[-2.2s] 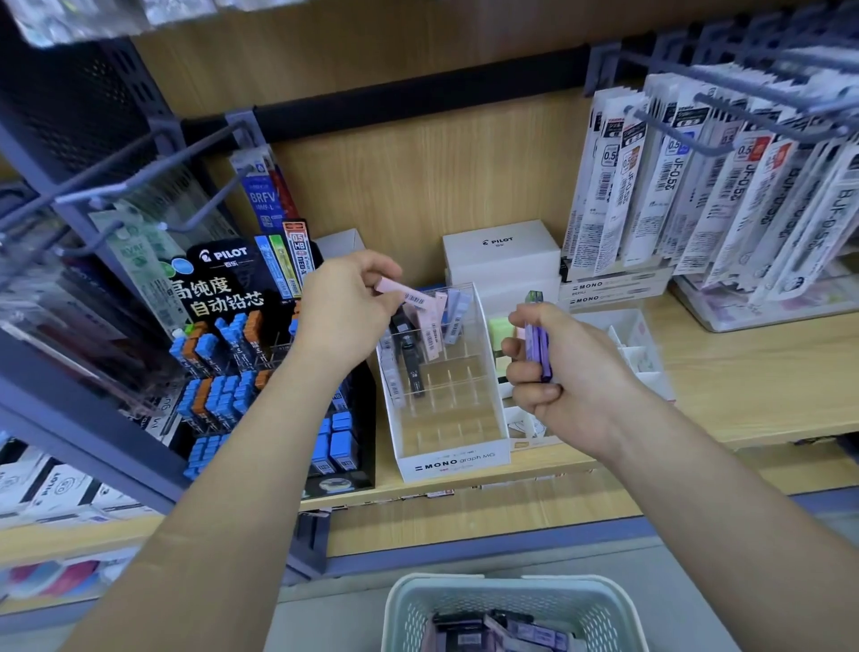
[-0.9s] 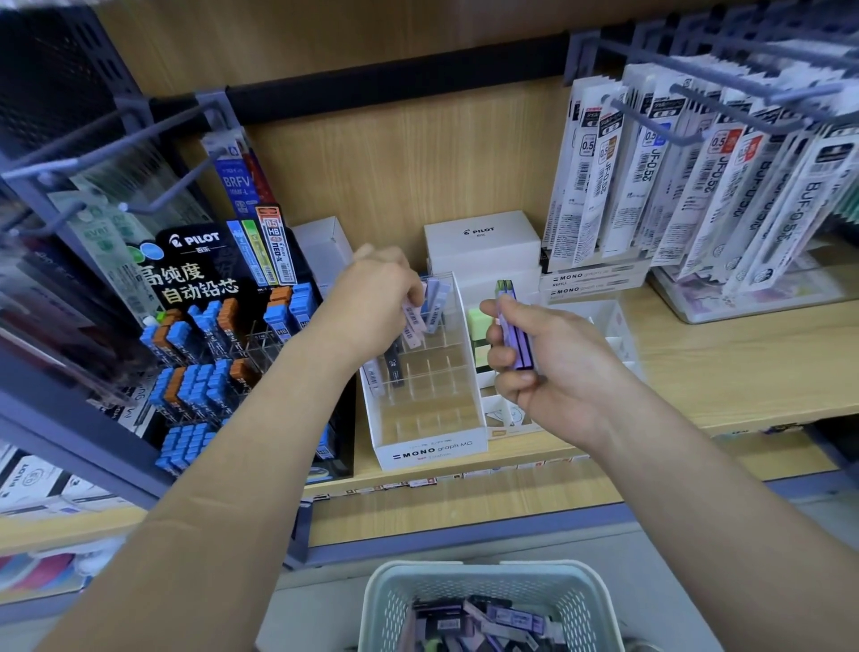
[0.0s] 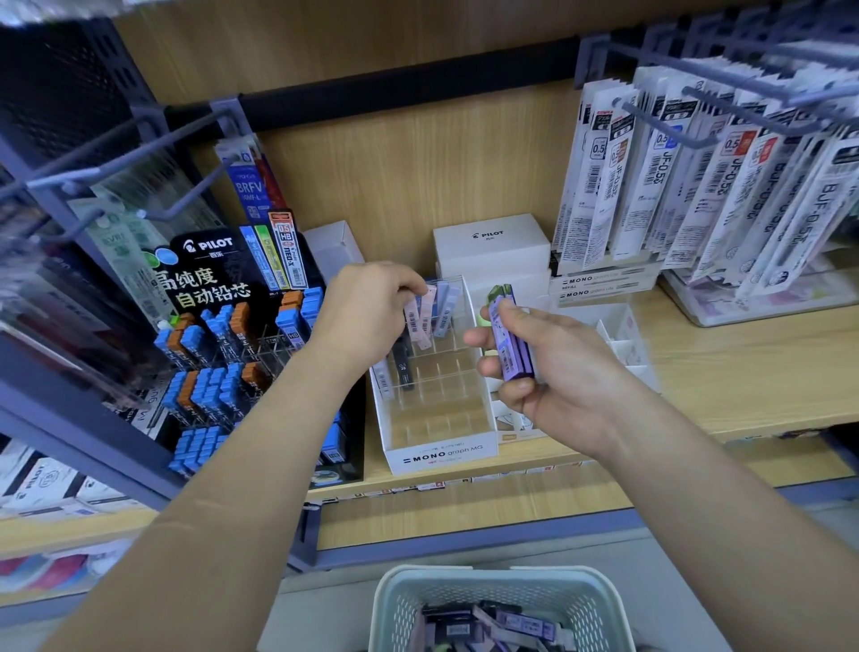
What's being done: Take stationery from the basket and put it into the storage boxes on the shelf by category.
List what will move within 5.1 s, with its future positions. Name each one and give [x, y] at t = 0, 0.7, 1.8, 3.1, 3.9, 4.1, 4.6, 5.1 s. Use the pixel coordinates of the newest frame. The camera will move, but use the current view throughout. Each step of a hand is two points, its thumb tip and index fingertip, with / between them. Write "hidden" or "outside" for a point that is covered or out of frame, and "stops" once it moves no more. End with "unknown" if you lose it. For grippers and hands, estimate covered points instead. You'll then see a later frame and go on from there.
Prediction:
purple lead refill case: [505, 339] [500, 329] [495, 301] [561, 290] [570, 391] [567, 380] [572, 390] [570, 389]
purple lead refill case: [522, 350] [522, 346] [626, 310] [677, 333] [653, 339] [643, 339] [626, 337] [604, 342]
pale gray lead refill case: hidden [542, 360] hidden [720, 343] [697, 327] [691, 335] [688, 337] [671, 349]
left hand: [402, 283]/[420, 281] [402, 299]/[421, 296] [465, 266]/[467, 279] [533, 260]/[546, 259] [569, 364]/[571, 360] [558, 348]/[561, 354] [557, 350]/[561, 358] [546, 317]/[560, 328]
right hand: [495, 305]/[477, 316] [494, 314]/[469, 319] [616, 286]/[582, 304] [697, 336]/[676, 331] [656, 331]/[652, 338] [651, 346]/[638, 342] [652, 341]/[645, 348] [635, 352]/[630, 359]

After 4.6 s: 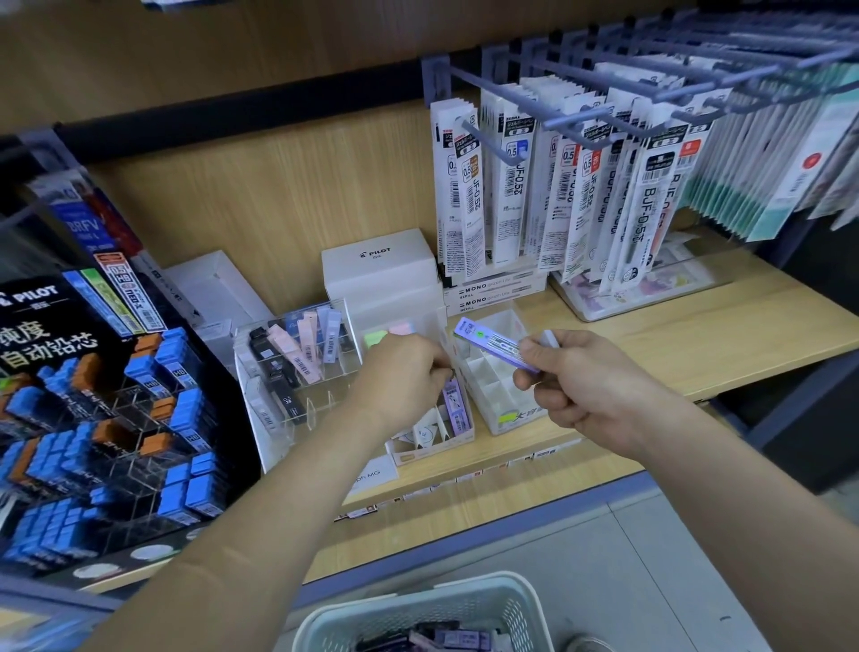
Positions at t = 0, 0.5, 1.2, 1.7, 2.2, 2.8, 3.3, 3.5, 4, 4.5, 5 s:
purple lead refill case: [455, 403] [452, 403] [452, 403] [460, 406] [434, 340] hidden hidden hidden hidden [410, 347] [410, 347]
purple lead refill case: [497, 345] [478, 352] [432, 382] [451, 404] [432, 340] hidden hidden hidden hidden hidden hidden
pale gray lead refill case: [549, 340] [538, 353] [541, 363] [538, 366] [532, 363] [505, 362] [483, 368] [461, 364] [383, 378] [307, 322] [287, 408]
left hand: [443, 364]/[450, 370] [425, 332]/[443, 341] [428, 353]/[431, 359] [453, 381]/[453, 364] [438, 321]/[440, 308] [428, 329]/[439, 319] [464, 327]/[464, 361] [434, 349]/[435, 354] [367, 384]/[374, 336] [271, 315]/[259, 305] [274, 386]/[250, 393]
right hand: [520, 346]/[514, 355] [506, 360]/[502, 366] [522, 347]/[498, 356] [511, 350]/[495, 353] [508, 347]/[494, 337] [497, 339]/[471, 365] [474, 358]/[449, 367] [454, 357]/[441, 366] [367, 342]/[374, 370] [376, 392]/[351, 395] [374, 408]/[354, 413]

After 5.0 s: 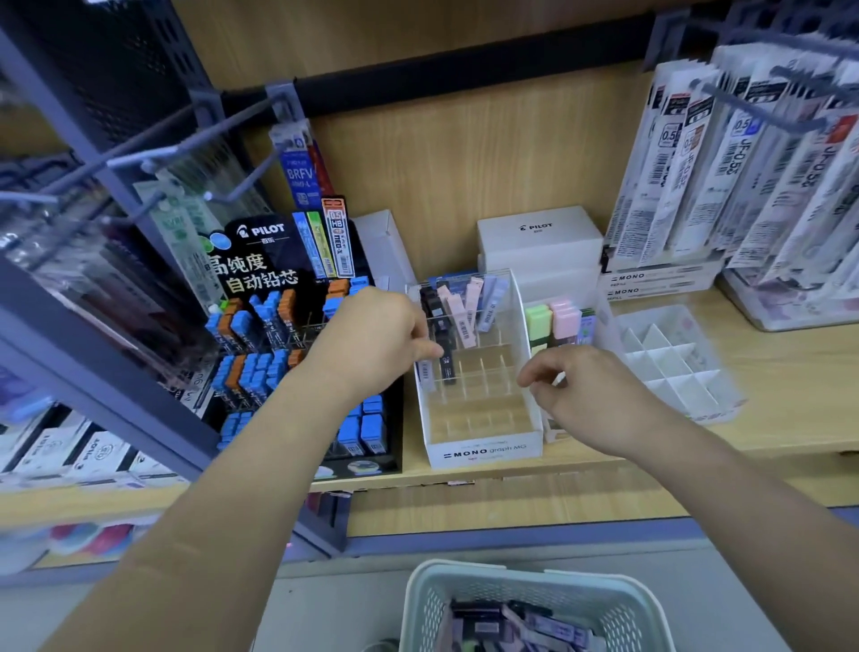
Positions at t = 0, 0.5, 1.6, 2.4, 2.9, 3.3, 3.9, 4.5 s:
dark gray lead refill case: hidden hidden hidden [487, 636] [497, 629] [504, 622] [517, 612] [526, 613]
clear lead case with pink cap: hidden hidden hidden [539, 620] [569, 640] [586, 645] [578, 643] [567, 639]
left hand: [447, 344]/[421, 347] [438, 339]/[427, 337] outside/[491, 647] outside outside outside [542, 628]/[535, 633] [561, 628]/[563, 643]
right hand: [537, 382]/[515, 383] [541, 378]/[525, 388] outside [546, 636]/[540, 650] outside/[564, 651] outside/[580, 639] [566, 640]/[556, 648] [550, 618]/outside

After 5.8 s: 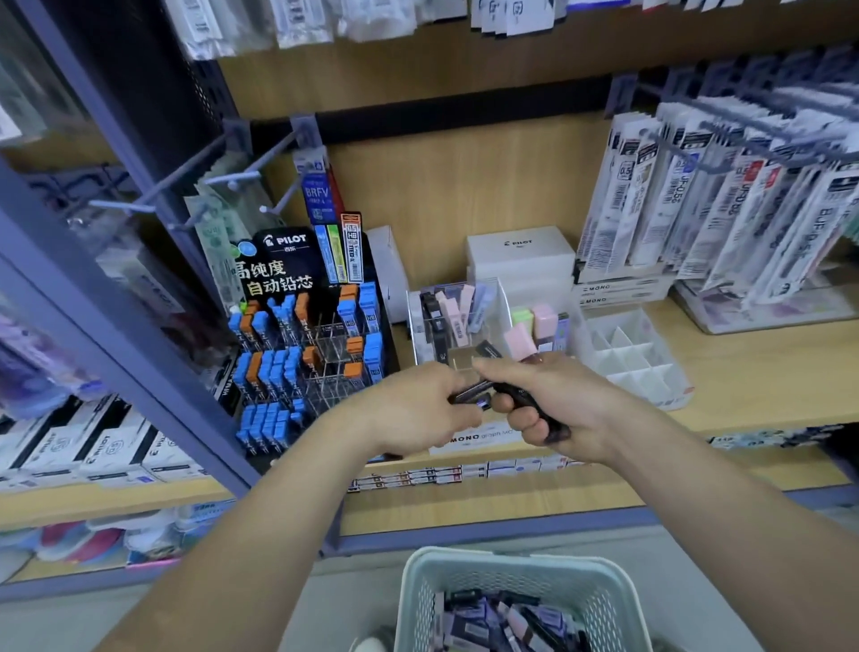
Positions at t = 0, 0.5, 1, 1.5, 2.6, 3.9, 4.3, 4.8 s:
dark gray lead refill case: [470, 393] [442, 367] [457, 346] [428, 324] [439, 353] [429, 366] stops
black lead refill case: hidden [439, 380] [454, 368] [519, 323] [519, 324] [443, 351] [446, 366] [449, 366]
black lead refill case: [537, 410] [514, 392] [526, 404] [581, 378] [567, 379] [540, 380] [536, 381] [524, 400]
black lead refill case: hidden [487, 337] [499, 346] [574, 318] [566, 320] [542, 333] [532, 330] [502, 346]
clear lead case with pink cap: [522, 347] [512, 335] [523, 340] [599, 318] [589, 320] [561, 337] [553, 333] [526, 342]
left hand: [484, 415]/[476, 428] [439, 359]/[454, 367] [440, 338]/[443, 336] [432, 325]/[442, 328] [448, 338]/[446, 324] [437, 320]/[438, 313] [446, 339]/[449, 332] [425, 343]/[439, 286]
right hand: [469, 365]/[479, 386] [460, 364]/[462, 360] [466, 381]/[470, 370] [532, 337]/[540, 335] [527, 342]/[535, 335] [510, 349]/[514, 357] [501, 350]/[506, 354] [473, 371]/[469, 366]

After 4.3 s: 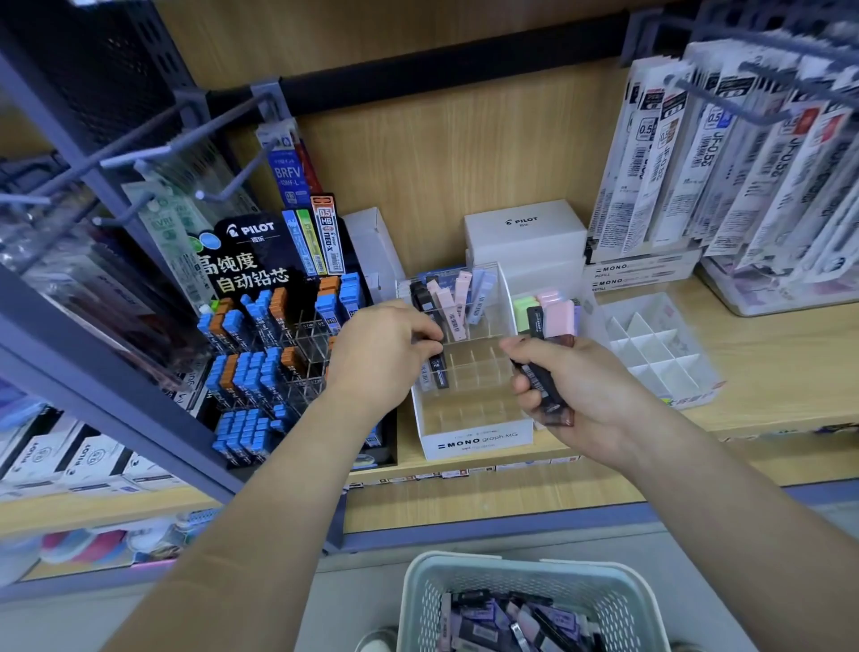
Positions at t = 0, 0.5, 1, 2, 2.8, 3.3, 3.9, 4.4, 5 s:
pink lead refill case: hidden [428, 351] [447, 336] [470, 306] [461, 341] stops
black lead refill case: [541, 383] [526, 407] [516, 407] [532, 345] [544, 343] [539, 346] [511, 331] [489, 292] [450, 381]
black lead refill case: [536, 324] [500, 345] [499, 340] [525, 284] [530, 283] [520, 286] [499, 292] [534, 275] [534, 288]
clear lead case with pink cap: [560, 327] [527, 339] [527, 333] [550, 280] [558, 281] [548, 287] [526, 287] [566, 276] [567, 288]
left hand: [438, 335]/[442, 327] [410, 344]/[425, 277] [430, 312]/[454, 306] [447, 291]/[445, 280] [458, 316]/[466, 317] [474, 289]/[482, 308] [500, 316]/[485, 313] [465, 295]/[457, 288] [452, 373]/[460, 364]
right hand: [499, 347]/[506, 352] [467, 374]/[462, 368] [457, 367]/[467, 365] [483, 307]/[487, 303] [502, 320]/[492, 297] [498, 303]/[479, 304] [487, 292]/[478, 318] [506, 298]/[506, 297] [521, 301]/[497, 299]

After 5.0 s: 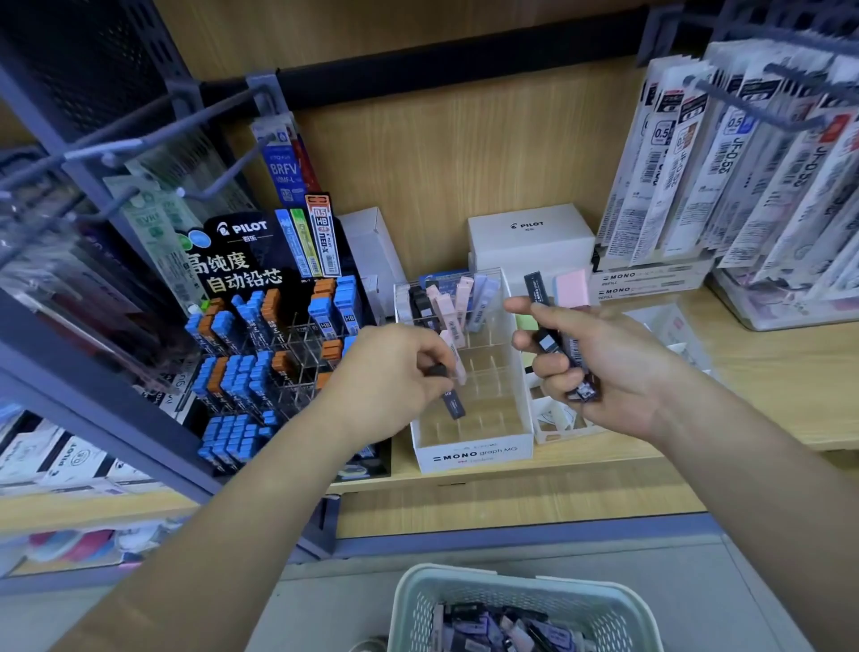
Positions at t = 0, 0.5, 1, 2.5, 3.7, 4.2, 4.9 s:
black lead refill case: [447, 394] [449, 422] [445, 427] stops
black lead refill case: [540, 298] [525, 313] [508, 343] [450, 415] [456, 412] stops
black lead refill case: [581, 379] [579, 394] [563, 414] [526, 373] [498, 398] [439, 396] [447, 415]
clear lead case with pink cap: [574, 298] [559, 312] [540, 334] [562, 346] [539, 372] [552, 362] [528, 362]
left hand: [450, 384]/[459, 375] [466, 404]/[462, 392] [447, 407]/[444, 399] [458, 407]/[460, 396] [457, 349]/[469, 353] [429, 374]/[439, 368] [452, 391]/[463, 383]
right hand: [525, 311]/[499, 308] [512, 329]/[488, 329] [497, 356]/[503, 369] [516, 356]/[491, 342] [474, 374]/[477, 376] [531, 316]/[492, 354] [506, 347]/[506, 348]

